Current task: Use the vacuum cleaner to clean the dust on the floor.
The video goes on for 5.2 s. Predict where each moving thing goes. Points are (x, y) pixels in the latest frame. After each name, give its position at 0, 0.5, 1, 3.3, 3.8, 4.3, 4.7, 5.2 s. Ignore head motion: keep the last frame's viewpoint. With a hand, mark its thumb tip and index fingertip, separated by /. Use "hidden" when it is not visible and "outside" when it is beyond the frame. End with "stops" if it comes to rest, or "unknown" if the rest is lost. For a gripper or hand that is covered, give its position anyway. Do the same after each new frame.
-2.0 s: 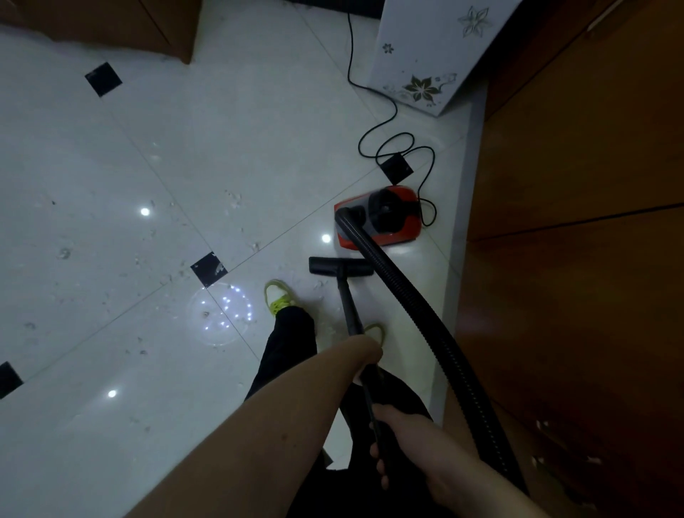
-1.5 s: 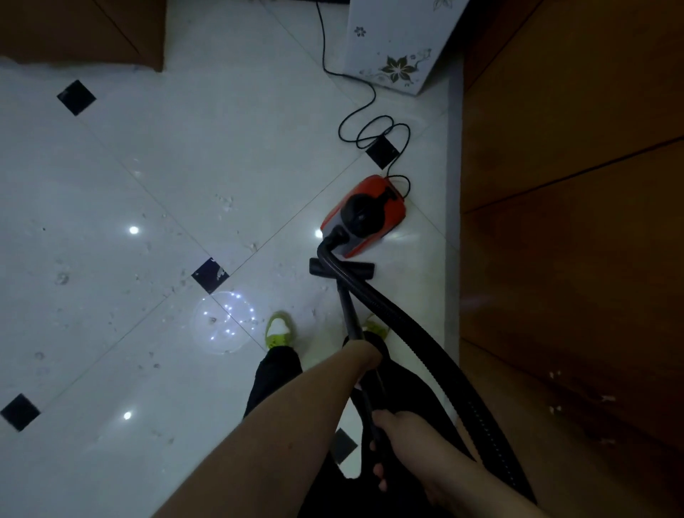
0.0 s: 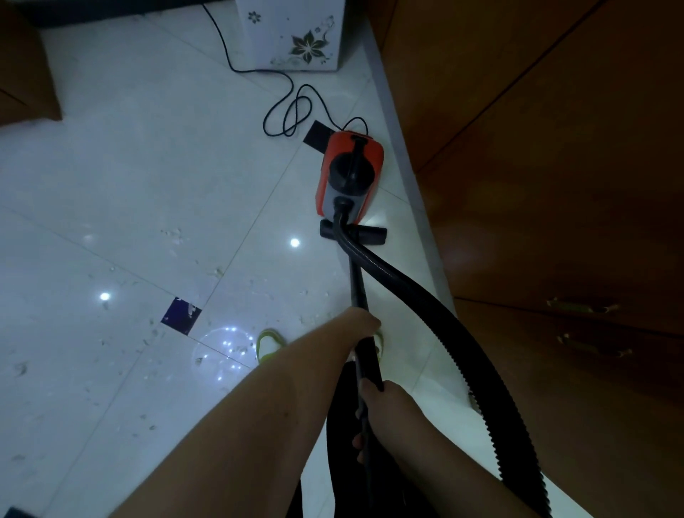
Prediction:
black vacuum wand with floor nozzle and hose: (358, 290) (352, 319) (321, 353) (385, 388) (334, 395) (385, 443) (331, 458) (328, 470)
left hand: (377, 328)/(369, 332) (376, 365)/(366, 366) (354, 383)/(346, 387) (441, 369)/(443, 373) (375, 370)/(374, 376) (440, 400)/(445, 404) (377, 427)/(380, 429) (383, 433)/(387, 435)
right hand: (364, 381)/(359, 398) (371, 427)/(370, 449) (349, 462)/(348, 494) (497, 441)/(508, 426) (425, 463)/(442, 466) (495, 491)/(492, 458) (429, 516)/(444, 501) outside/(444, 512)

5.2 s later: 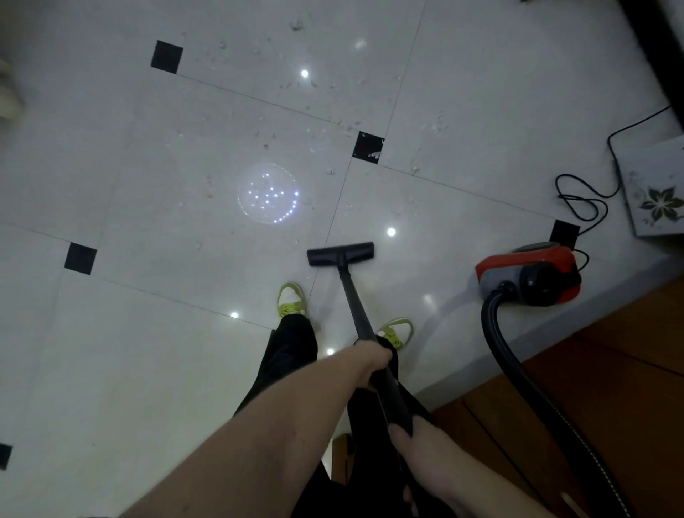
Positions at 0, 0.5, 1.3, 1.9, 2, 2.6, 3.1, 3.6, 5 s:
black vacuum wand with floor nozzle and hose: (358, 313) (345, 293) (344, 346) (281, 276) (275, 281) (202, 290) (164, 317) (119, 275) (225, 217)
left hand: (387, 356)/(381, 361) (368, 328)/(361, 333) (387, 369)/(377, 375) (314, 292)/(309, 299) (313, 298)/(309, 302) (248, 304)/(247, 308) (230, 330)/(219, 334) (181, 285)/(182, 288) (280, 247)/(278, 249)
right hand: (387, 416)/(391, 427) (357, 386)/(363, 397) (403, 436)/(414, 451) (301, 345)/(311, 357) (300, 347)/(312, 359) (225, 348)/(240, 355) (194, 417)/(202, 418) (138, 341)/(149, 357) (271, 310)/(268, 307)

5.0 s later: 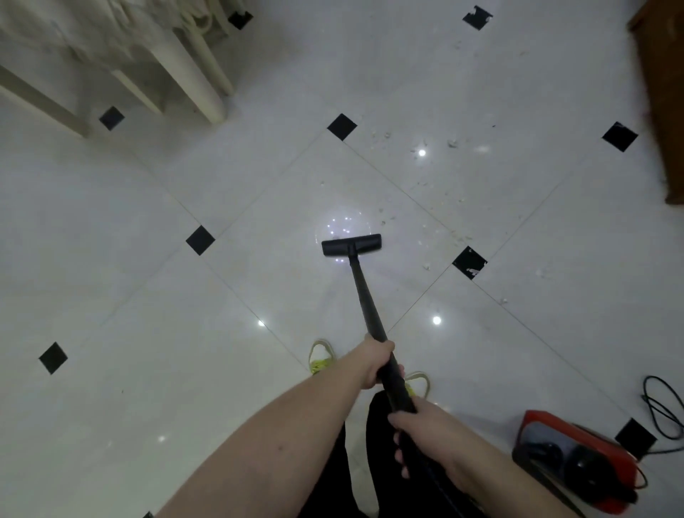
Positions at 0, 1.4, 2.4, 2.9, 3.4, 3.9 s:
black vacuum wand with floor nozzle and hose: (369, 310) (363, 311) (448, 364) (485, 381) (468, 339) (437, 386)
left hand: (391, 346)/(386, 344) (380, 340)/(377, 339) (454, 405)/(444, 399) (487, 422)/(473, 411) (459, 373)/(448, 368) (435, 441)/(419, 426)
right hand: (391, 421)/(387, 415) (383, 409)/(382, 410) (462, 501)/(451, 490) outside/(493, 513) (454, 444)/(448, 440) outside

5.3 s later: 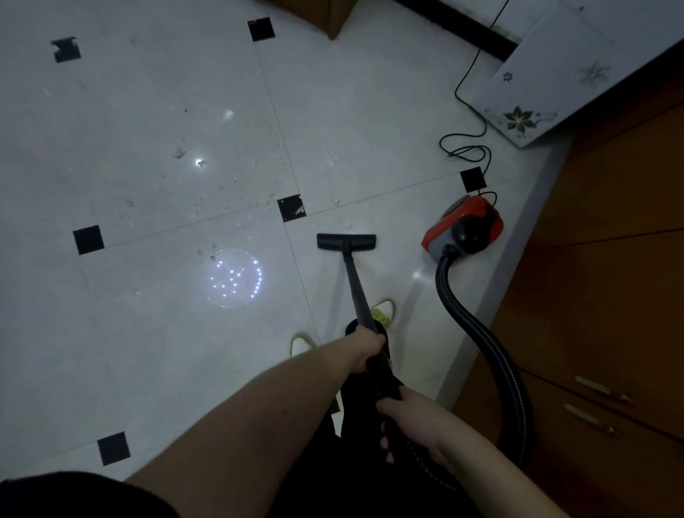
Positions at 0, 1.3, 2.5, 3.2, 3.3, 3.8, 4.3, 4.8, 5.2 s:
black vacuum wand with floor nozzle and hose: (361, 304) (346, 163) (386, 123) (367, 85) (362, 74) (387, 85) (444, 153) (381, 149) (320, 130)
left hand: (382, 337)/(369, 331) (371, 195)/(365, 208) (415, 165)/(407, 176) (396, 128)/(385, 140) (386, 118)/(376, 129) (415, 128)/(406, 138) (480, 193)/(477, 196) (427, 177)/(426, 185) (365, 157)/(363, 161)
right hand: (378, 404)/(374, 399) (370, 212)/(371, 219) (426, 166)/(423, 176) (407, 112)/(402, 122) (394, 99)/(391, 106) (430, 118)/(423, 131) (516, 198)/(504, 215) (465, 187)/(462, 198) (394, 155)/(399, 169)

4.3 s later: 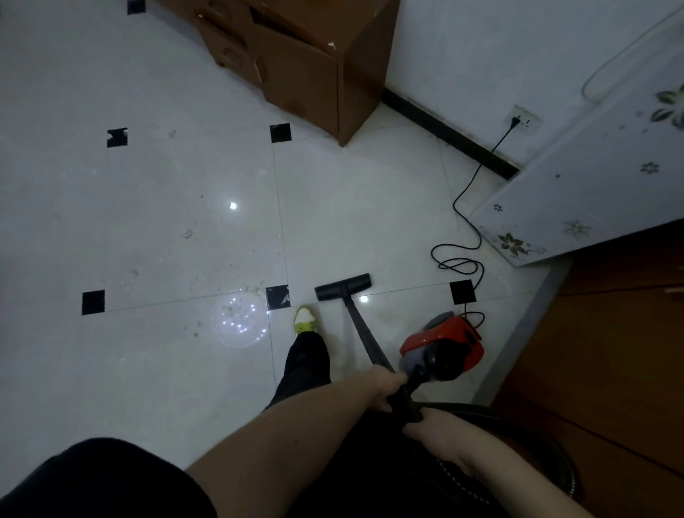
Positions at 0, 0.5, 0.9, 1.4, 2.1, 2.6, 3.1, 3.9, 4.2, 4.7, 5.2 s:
black vacuum wand with floor nozzle and hose: (369, 342) (310, 326) (256, 302) (257, 303) (284, 347) (269, 346) (270, 349) (274, 350) (288, 359) (325, 366) (318, 373)
left hand: (406, 380)/(400, 385) (355, 355)/(356, 359) (303, 321)/(300, 325) (300, 319)/(298, 320) (326, 365)/(323, 366) (317, 367)/(316, 365) (319, 372)/(315, 366) (324, 364)/(319, 360) (341, 372)/(334, 368) (377, 389)/(375, 388) (365, 391)/(365, 392)
right hand: (407, 432)/(402, 438) (362, 407)/(365, 409) (297, 365)/(304, 373) (295, 342)/(289, 377) (340, 438)/(351, 459) (342, 447)/(354, 456) (332, 447)/(343, 455) (334, 433)/(336, 434) (348, 446)/(353, 445) (402, 458)/(398, 463) (382, 458)/(378, 463)

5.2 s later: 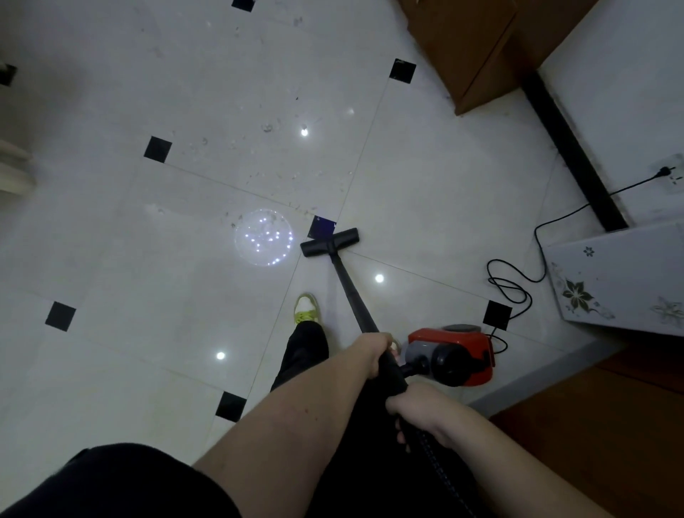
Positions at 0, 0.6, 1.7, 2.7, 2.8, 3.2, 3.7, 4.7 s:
black vacuum wand with floor nozzle and hose: (359, 308) (326, 269) (267, 230) (357, 233) (350, 230) (310, 191) (298, 182) (300, 164)
left hand: (391, 348)/(392, 348) (359, 300)/(358, 307) (307, 265)/(305, 272) (386, 272)/(381, 276) (380, 270)/(374, 274) (339, 240)/(336, 246) (326, 243)/(319, 246) (315, 213)/(313, 218)
right hand: (394, 413)/(388, 416) (336, 345)/(338, 353) (287, 293)/(286, 311) (383, 302)/(382, 319) (376, 298)/(374, 316) (317, 250)/(312, 263) (293, 244)/(283, 255) (276, 210)/(268, 223)

